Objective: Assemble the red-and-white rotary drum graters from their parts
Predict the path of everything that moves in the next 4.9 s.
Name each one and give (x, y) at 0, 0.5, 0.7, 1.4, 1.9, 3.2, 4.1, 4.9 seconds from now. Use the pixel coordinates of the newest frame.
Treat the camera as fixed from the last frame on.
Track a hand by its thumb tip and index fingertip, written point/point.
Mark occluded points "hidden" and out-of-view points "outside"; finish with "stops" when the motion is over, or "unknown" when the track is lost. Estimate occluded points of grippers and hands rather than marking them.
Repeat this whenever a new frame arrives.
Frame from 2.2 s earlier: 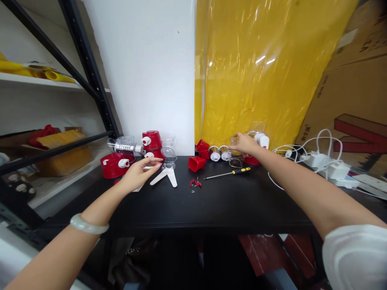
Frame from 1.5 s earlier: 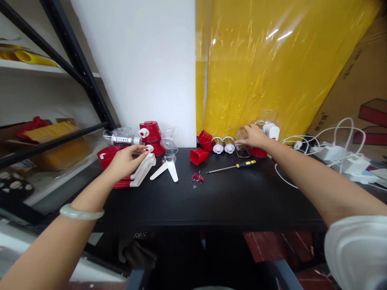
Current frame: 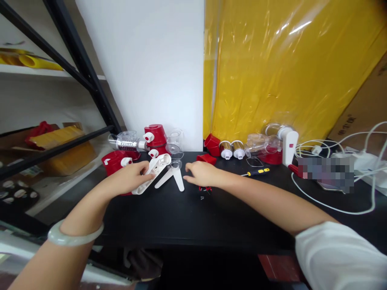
white crank handle with red grip: (151, 173) (172, 154) (174, 154) (181, 162) (183, 169) (190, 176) (187, 179) (185, 167)
small red latch: (208, 189) (208, 189) (208, 189) (206, 184) (197, 159) (192, 164) hidden (187, 156)
left hand: (156, 175)/(144, 176) (175, 152)/(174, 150) (180, 155)/(176, 154) (181, 158)/(183, 159) (182, 155)/(189, 167) (187, 161)/(196, 169) (194, 171)/(195, 177) (189, 163)/(187, 162)
right hand: (185, 179)/(188, 174) (185, 177)/(186, 175) (207, 183)/(206, 185) (213, 187)/(209, 186) (203, 162)/(197, 161) (193, 166)/(192, 167) (194, 173)/(190, 161) (208, 159)/(201, 152)

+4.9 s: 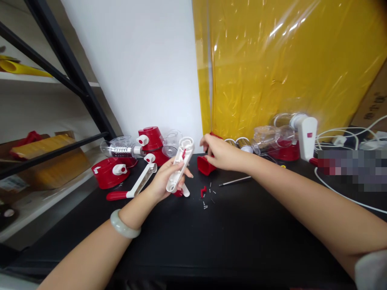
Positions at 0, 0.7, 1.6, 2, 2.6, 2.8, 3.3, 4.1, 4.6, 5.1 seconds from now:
white crank handle with red grip: (179, 167) (181, 164) (179, 159) (182, 160) (183, 161) (183, 161) stops
small metal spring: hidden hidden (185, 163) (186, 162) (186, 164) (186, 164) (187, 165) (243, 207) stops
left hand: (185, 163)/(184, 162) (186, 167)/(180, 167) (184, 165)/(177, 164) (186, 167)/(180, 166) (186, 167)/(181, 165) (186, 168)/(182, 165) (193, 173)/(185, 167) stops
right hand: (208, 157)/(199, 150) (214, 183)/(210, 183) (187, 165)/(192, 162) (190, 165)/(192, 162) (187, 166)/(195, 160) (188, 166)/(195, 161) (187, 164)/(195, 164) (240, 205)/(232, 200) (244, 203)/(246, 203) (245, 216)/(238, 210)

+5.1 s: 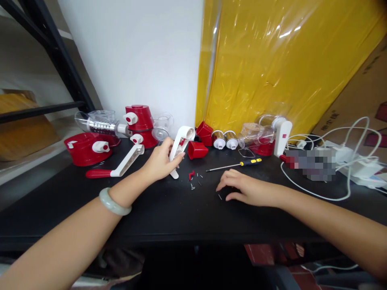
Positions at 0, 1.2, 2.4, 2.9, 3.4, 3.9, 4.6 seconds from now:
white crank handle with red grip: (178, 145) (175, 143) (181, 147) (180, 146) (182, 150) (181, 152) (184, 151)
small red latch: (181, 142) (177, 139) (184, 144) (183, 144) (185, 148) (183, 145) (188, 148)
small metal spring: (220, 197) (185, 150) (185, 153) (183, 150) (184, 154) (181, 151) (185, 153)
left hand: (183, 155)/(175, 152) (183, 152)/(175, 149) (189, 156)/(180, 155) (188, 156)/(180, 155) (191, 160)/(182, 157) (190, 157)/(180, 154) (190, 160)/(181, 158)
right hand: (225, 196)/(220, 191) (189, 154)/(193, 156) (185, 150)/(192, 156) (184, 151)/(189, 156) (183, 154)/(191, 155) (189, 152)/(200, 135) (186, 153)/(194, 134)

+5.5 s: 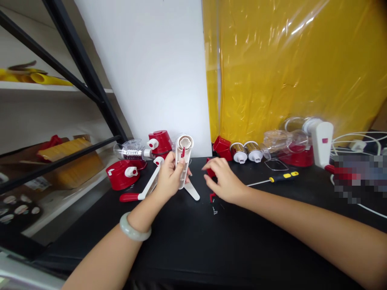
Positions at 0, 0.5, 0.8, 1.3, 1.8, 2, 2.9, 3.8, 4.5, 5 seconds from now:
white crank handle with red grip: (182, 160) (177, 156) (185, 149) (206, 163) (210, 165) (210, 166) stops
white crank cover plate: (191, 190) (186, 183) (212, 160) (223, 168) (225, 169) (223, 169) stops
small red latch: (183, 153) (178, 150) (185, 142) (207, 157) hidden hidden hidden hidden hidden hidden
left hand: (186, 159)/(181, 163) (182, 154)/(177, 159) (191, 147)/(191, 151) (213, 167)/(208, 155) (217, 172)/(212, 157) stops
right hand: (206, 177)/(203, 170) (187, 193)/(189, 178) (214, 168)/(209, 159) (224, 181)/(220, 153) (226, 180)/(221, 153) (226, 180)/(219, 155) stops

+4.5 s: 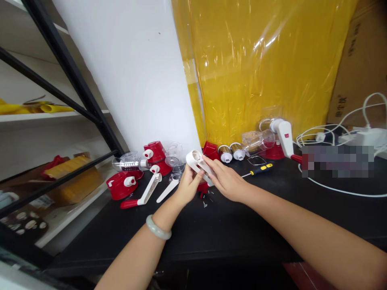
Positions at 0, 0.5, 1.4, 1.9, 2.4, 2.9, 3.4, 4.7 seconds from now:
white crank handle with red grip: (198, 168) (198, 168) (197, 170) (195, 170) (197, 169) (195, 167) (198, 167) (187, 162)
white crank cover plate: (204, 167) (203, 167) (202, 171) (197, 171) (199, 170) (197, 168) (201, 167) (188, 160)
left hand: (201, 171)/(199, 160) (203, 172)/(198, 160) (201, 169)/(200, 163) (196, 163)/(197, 161) (198, 164)/(199, 160) (198, 163)/(197, 159) (208, 171)/(203, 162) (200, 165)/(202, 164)
right hand: (210, 175)/(202, 156) (210, 175)/(202, 157) (207, 177)/(200, 159) (204, 178)/(203, 166) (202, 182)/(201, 167) (202, 181)/(204, 163) (205, 178)/(208, 165) (208, 180)/(204, 169)

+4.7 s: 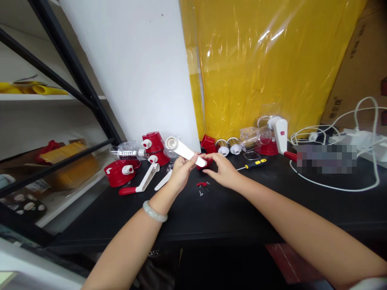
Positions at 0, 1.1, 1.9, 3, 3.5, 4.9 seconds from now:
left hand: (199, 156)/(200, 155) (197, 155)/(200, 156) (184, 149)/(190, 150) (181, 147)/(185, 149) (182, 147)/(187, 149) (189, 152)/(192, 154)
right hand: (205, 170)/(202, 160) (203, 173)/(205, 165) (206, 162)/(203, 162) (204, 165)/(205, 159) (208, 158)/(205, 166) (212, 156)/(210, 159)

